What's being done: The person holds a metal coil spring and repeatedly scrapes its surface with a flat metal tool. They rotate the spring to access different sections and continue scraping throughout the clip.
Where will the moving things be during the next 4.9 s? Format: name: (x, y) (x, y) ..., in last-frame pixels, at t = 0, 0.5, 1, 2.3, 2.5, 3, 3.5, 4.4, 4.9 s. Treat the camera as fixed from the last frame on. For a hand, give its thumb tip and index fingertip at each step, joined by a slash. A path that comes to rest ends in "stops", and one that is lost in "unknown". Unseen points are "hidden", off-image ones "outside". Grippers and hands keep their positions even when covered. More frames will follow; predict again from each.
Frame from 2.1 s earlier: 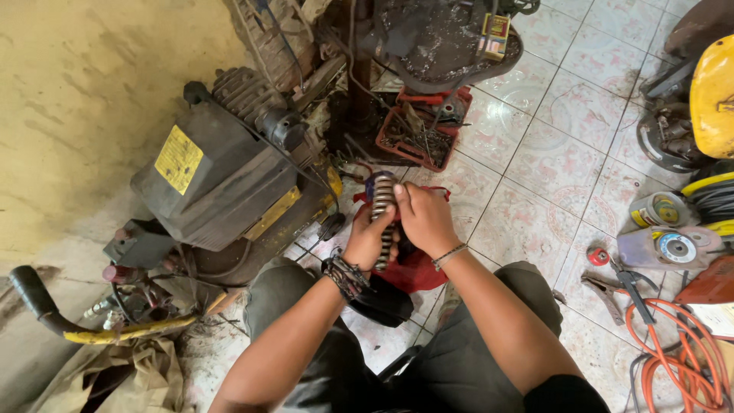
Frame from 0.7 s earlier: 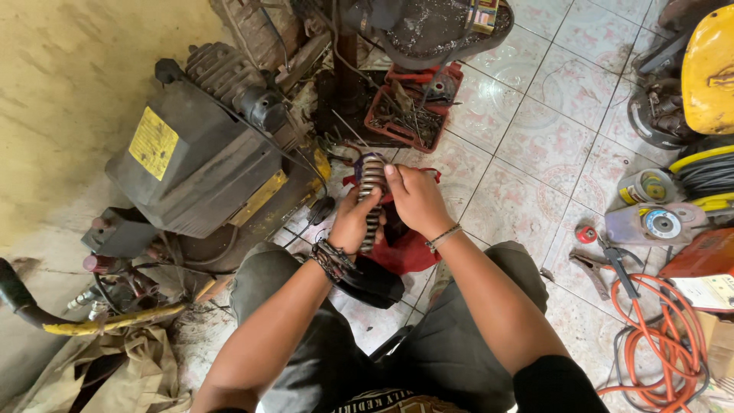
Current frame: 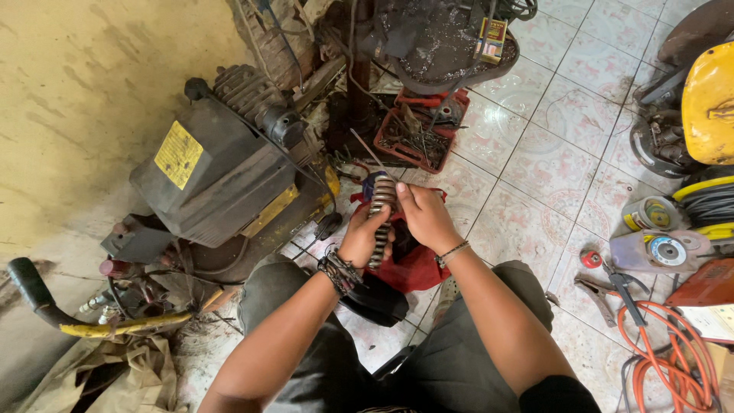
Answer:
left hand: (388, 206)/(391, 211) (381, 198)/(384, 204) (385, 202)/(390, 208) (381, 198)/(387, 205) (380, 197)/(384, 203) (389, 202)/(390, 209) (389, 204)/(391, 208) (363, 193)/(385, 204) (363, 193)/(387, 205)

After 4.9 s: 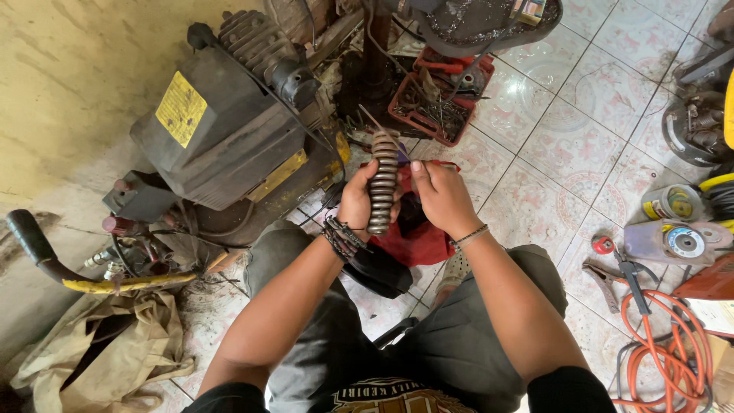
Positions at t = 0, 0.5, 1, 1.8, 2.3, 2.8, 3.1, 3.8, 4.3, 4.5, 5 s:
thin flat metal blade: (385, 134) (386, 135) (387, 139) (390, 128) (387, 127) (386, 126) (385, 123) (384, 115) (379, 114) (371, 116) (381, 114)
left hand: (376, 163)/(401, 177) (375, 162)/(401, 180) (379, 160)/(399, 179) (393, 168)/(399, 173) (389, 167)/(396, 174) (396, 171)/(401, 177) (392, 168)/(398, 171) (384, 163)/(392, 170) (386, 162)/(396, 172) (380, 161)/(392, 174) (389, 167)/(397, 173)
right hand: (416, 164)/(420, 188) (416, 165)/(420, 189) (420, 167)/(423, 190) (418, 160)/(422, 185) (415, 158)/(414, 187) (416, 157)/(418, 186) (414, 154)/(416, 184) (414, 145)/(407, 180) (408, 147)/(405, 181) (401, 148)/(406, 177) (414, 149)/(415, 177)

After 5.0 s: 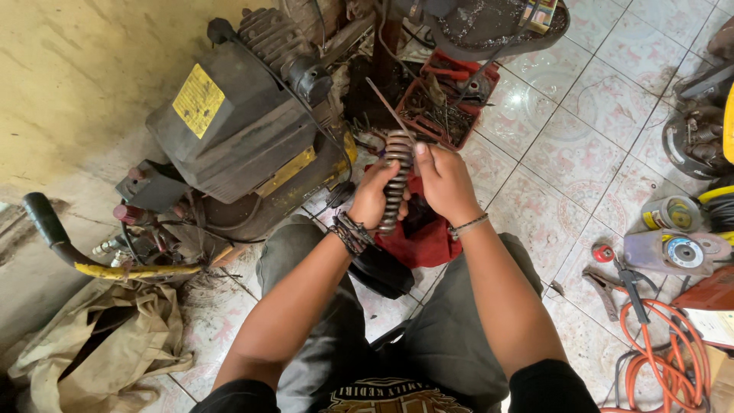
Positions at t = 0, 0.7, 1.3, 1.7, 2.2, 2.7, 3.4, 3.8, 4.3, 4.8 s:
thin flat metal blade: (391, 110) (398, 126) (398, 120) (394, 119) (391, 127) (384, 128) (385, 127) (392, 124) stops
left hand: (397, 163)/(404, 170) (385, 150)/(395, 156) (394, 160)/(402, 164) (389, 158)/(395, 162) (388, 154)/(384, 155) (389, 157)/(387, 157) (389, 157)/(397, 168) (393, 163)/(401, 169) (386, 159)/(396, 166) (388, 159)/(396, 166)
right hand: (423, 145)/(422, 173) (427, 155)/(426, 181) (426, 153)/(424, 180) (421, 154)/(421, 178) (418, 158)/(419, 180) stops

